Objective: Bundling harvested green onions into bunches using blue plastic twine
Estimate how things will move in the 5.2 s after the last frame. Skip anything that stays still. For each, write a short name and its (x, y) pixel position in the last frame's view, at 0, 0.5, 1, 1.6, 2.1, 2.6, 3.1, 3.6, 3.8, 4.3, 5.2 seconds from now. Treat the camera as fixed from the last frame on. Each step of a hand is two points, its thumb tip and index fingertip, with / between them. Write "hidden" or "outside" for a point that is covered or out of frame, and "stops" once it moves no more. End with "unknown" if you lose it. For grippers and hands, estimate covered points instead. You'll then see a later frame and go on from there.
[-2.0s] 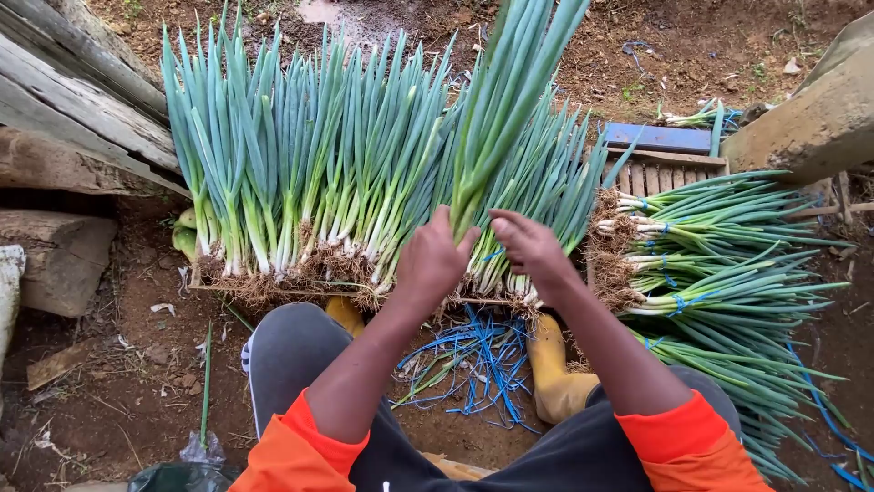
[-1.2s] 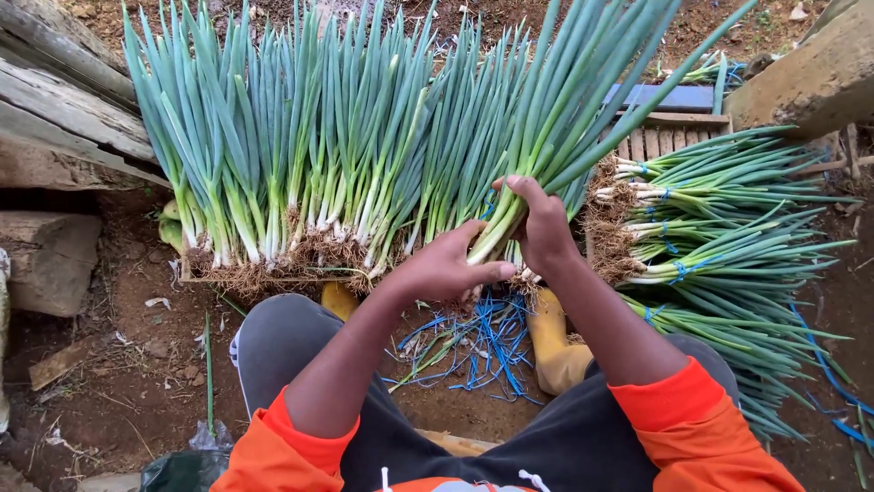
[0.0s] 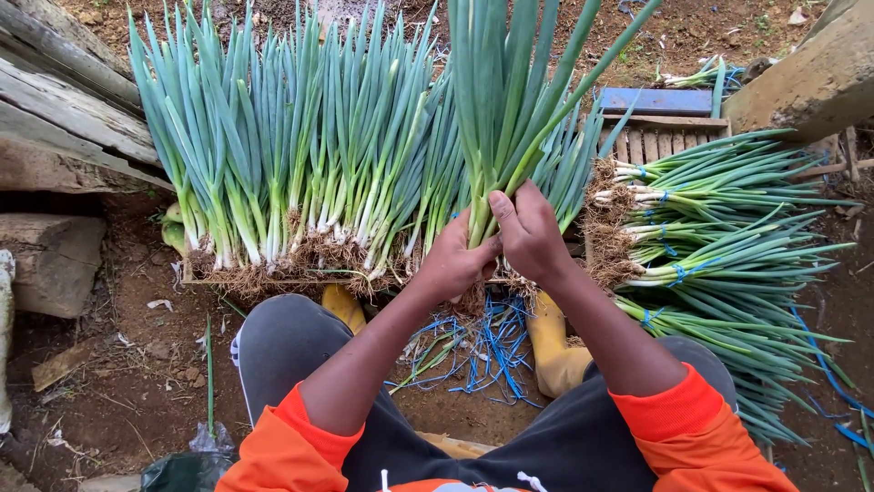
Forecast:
bunch of green onions: (497, 137) (489, 137) (468, 137) (450, 139) (442, 142) (416, 137) (418, 139) (409, 138) (403, 136) (395, 137) (366, 144)
strand of blue plastic twine: (455, 215) (480, 208) (508, 201) (486, 209) (488, 216) (473, 212) (472, 215) (469, 215) (464, 214) (464, 221) (441, 236)
left hand: (510, 237)/(504, 230) (509, 222)/(503, 236) (498, 207)/(493, 230) (484, 198)/(489, 221) (477, 197)/(483, 224) (463, 188)/(463, 206) (467, 191)/(466, 211) (456, 182)/(458, 207) (452, 175)/(456, 201) (455, 185)/(457, 204) (418, 178)/(451, 195)
right hand: (494, 192)/(491, 181) (498, 182)/(503, 149) (525, 179)/(508, 174) (496, 204)/(485, 190) (497, 208)/(494, 187) (468, 244)/(474, 241) (466, 258)/(477, 254) (475, 277)/(483, 272) (470, 286)/(476, 267) (472, 230)/(464, 241) (434, 296)/(418, 301)

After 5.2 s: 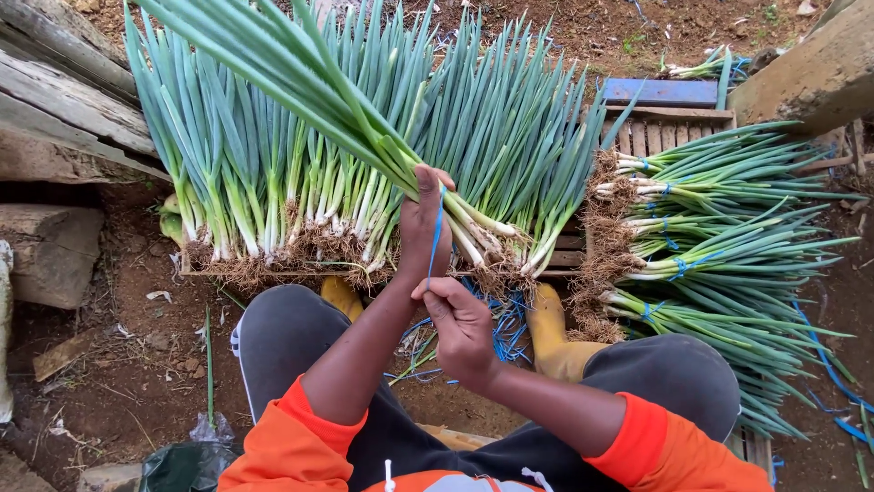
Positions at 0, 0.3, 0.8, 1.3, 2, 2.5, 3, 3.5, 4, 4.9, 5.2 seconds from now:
bunch of green onions: (362, 134) (403, 128) (390, 131) (441, 144) (452, 155) (457, 156) (438, 147) (463, 152) (467, 165) (462, 170) (451, 171)
strand of blue plastic twine: (438, 228) (444, 224) (448, 192) (466, 201) (490, 212) (487, 209) (495, 207) (503, 203) (475, 226) (470, 220) (469, 217)
left hand: (414, 169)/(449, 187) (423, 163)/(466, 188) (423, 166)/(459, 199) (492, 204)/(479, 214) (495, 216)/(469, 219) (486, 214)/(475, 225) (477, 210)/(473, 214) (501, 224)/(470, 223) (466, 220)/(446, 201) (460, 216)/(459, 208) (466, 226)/(466, 214)
right hand: (430, 290)/(414, 295) (428, 281)/(418, 282) (456, 256)/(456, 229) (486, 207)/(477, 211) (504, 206)/(493, 211) (503, 202)/(491, 209) (487, 226)/(476, 213) (498, 205)/(491, 204) (487, 212)/(482, 213) (480, 212)/(474, 217) (470, 213)/(466, 216)

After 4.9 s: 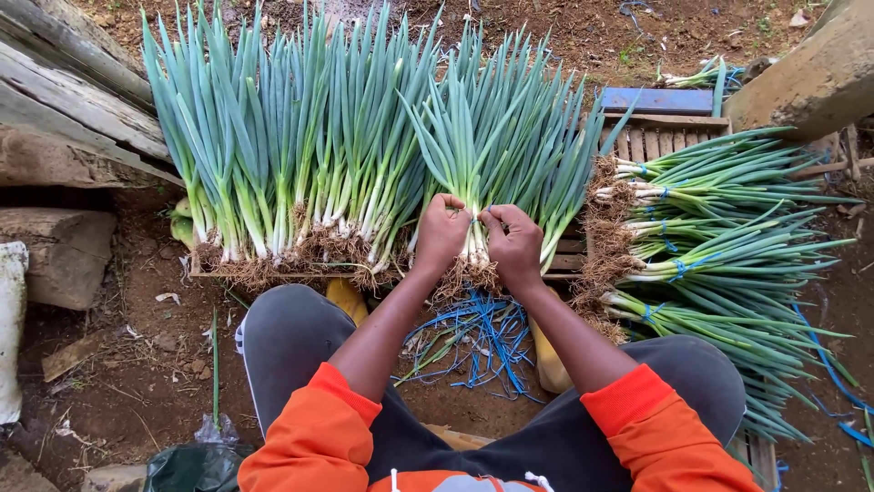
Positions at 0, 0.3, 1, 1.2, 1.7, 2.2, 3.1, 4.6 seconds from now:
bunch of green onions: (466, 171) (456, 172) (452, 169) (451, 168) (457, 171) (467, 182) (469, 184) (474, 187)
left hand: (464, 215)/(463, 207) (470, 225)/(469, 213) (478, 210)/(477, 190) (475, 209)/(476, 189) (482, 220)/(477, 186) (475, 224)/(472, 218) (477, 227)/(476, 213) (477, 233)/(474, 236)
right hand: (483, 210)/(478, 215) (474, 212)/(470, 215) (478, 222)/(465, 222) (476, 223)/(463, 219) (478, 223)/(463, 227) (479, 222)/(470, 224) (486, 217)/(479, 218) (483, 245)/(483, 241)

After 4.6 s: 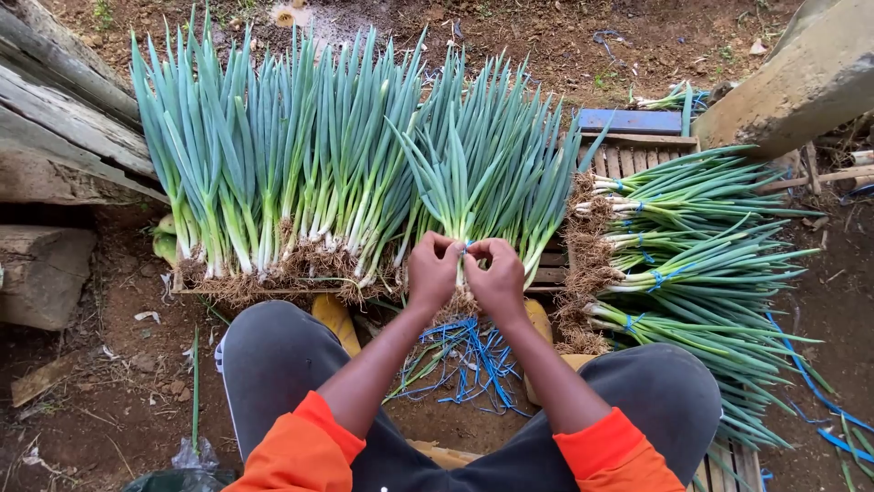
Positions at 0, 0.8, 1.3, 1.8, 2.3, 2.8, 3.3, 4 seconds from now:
bunch of green onions: (459, 202) (445, 215) (440, 223) (438, 228) (436, 232) (439, 234) (442, 234) (448, 236)
strand of blue plastic twine: (466, 246) (449, 264) (443, 273) (443, 279) (443, 285) (448, 288) stops
left hand: (462, 246)/(459, 249) (438, 255)/(435, 260) (428, 266)/(425, 269) (429, 271)/(426, 275) (430, 272)/(427, 275) (436, 276)/(435, 281) (446, 283)/(443, 286) (461, 284)/(452, 287)
right hand: (469, 259)/(468, 254) (463, 264)/(461, 268) (459, 278)/(458, 279) (464, 285)/(462, 290) (454, 301)/(447, 299) (463, 286)/(458, 289) (464, 283)/(463, 284) (455, 285)/(453, 282)

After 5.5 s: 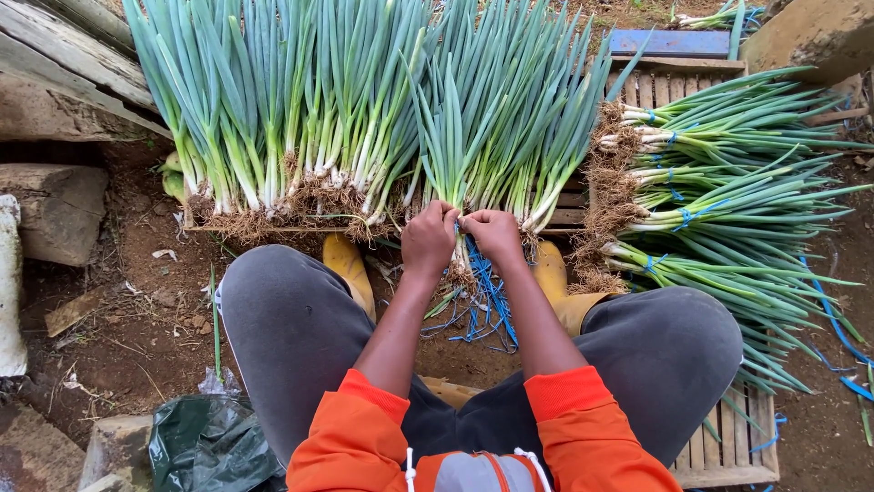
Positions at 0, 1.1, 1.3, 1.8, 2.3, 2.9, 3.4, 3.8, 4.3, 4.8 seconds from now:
bunch of green onions: (449, 167) (451, 169) (453, 169) (451, 168) (449, 169) (456, 171) (462, 182) (460, 189) (460, 194) (456, 195)
strand of blue plastic twine: (459, 223) (454, 221) (456, 221) (458, 220) (458, 223) (466, 223) (483, 233) (485, 247) (488, 255) (484, 255)
left hand: (457, 210)/(454, 218) (434, 213)/(436, 217) (445, 213)/(433, 215) (451, 223)/(450, 221) (446, 222)/(445, 221) (458, 225)/(458, 224) (484, 240)/(482, 236) (484, 245)/(483, 242) (487, 251)/(488, 248) (481, 249)/(480, 248)
right hand: (463, 228)/(458, 227) (483, 227)/(476, 223) (483, 223)/(477, 221) (478, 221)/(471, 221) (468, 223)/(466, 220) (472, 215)/(472, 212) (482, 234)/(478, 225) (489, 245)/(486, 230) (492, 251)/(495, 197) (486, 258)/(485, 215)

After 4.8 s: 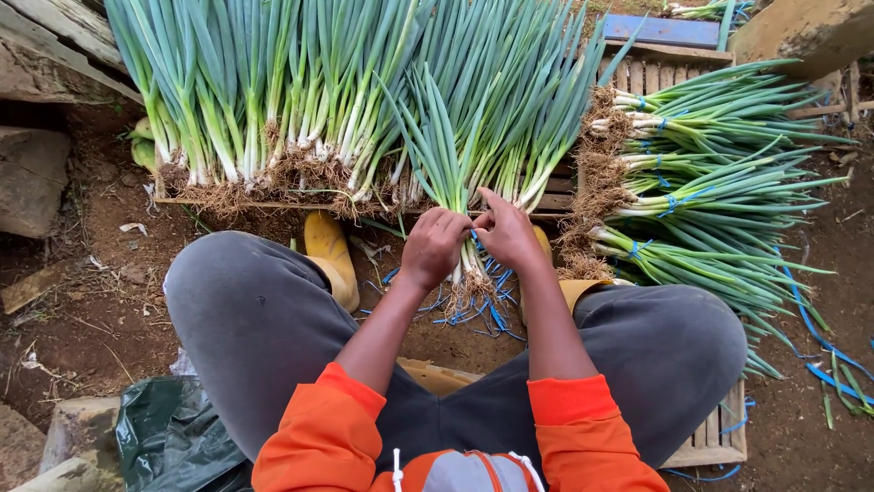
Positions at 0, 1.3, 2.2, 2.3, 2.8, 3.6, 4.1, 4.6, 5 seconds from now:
bunch of green onions: (447, 171) (443, 172) (442, 175) (442, 178) stops
strand of blue plastic twine: (474, 234) (470, 230) (467, 239) (467, 243) (462, 256) stops
left hand: (471, 228)/(470, 227) (470, 231)/(468, 229) (462, 232)/(461, 234) (462, 236)/(462, 237) (458, 251)/(457, 253) (450, 247)/(448, 246) stops
right hand: (476, 236)/(476, 192) (474, 233)/(476, 212) (472, 247)/(468, 234) (471, 250)/(469, 243) (463, 259)/(461, 261) (459, 256)/(457, 256) (463, 253)/(458, 252) stops

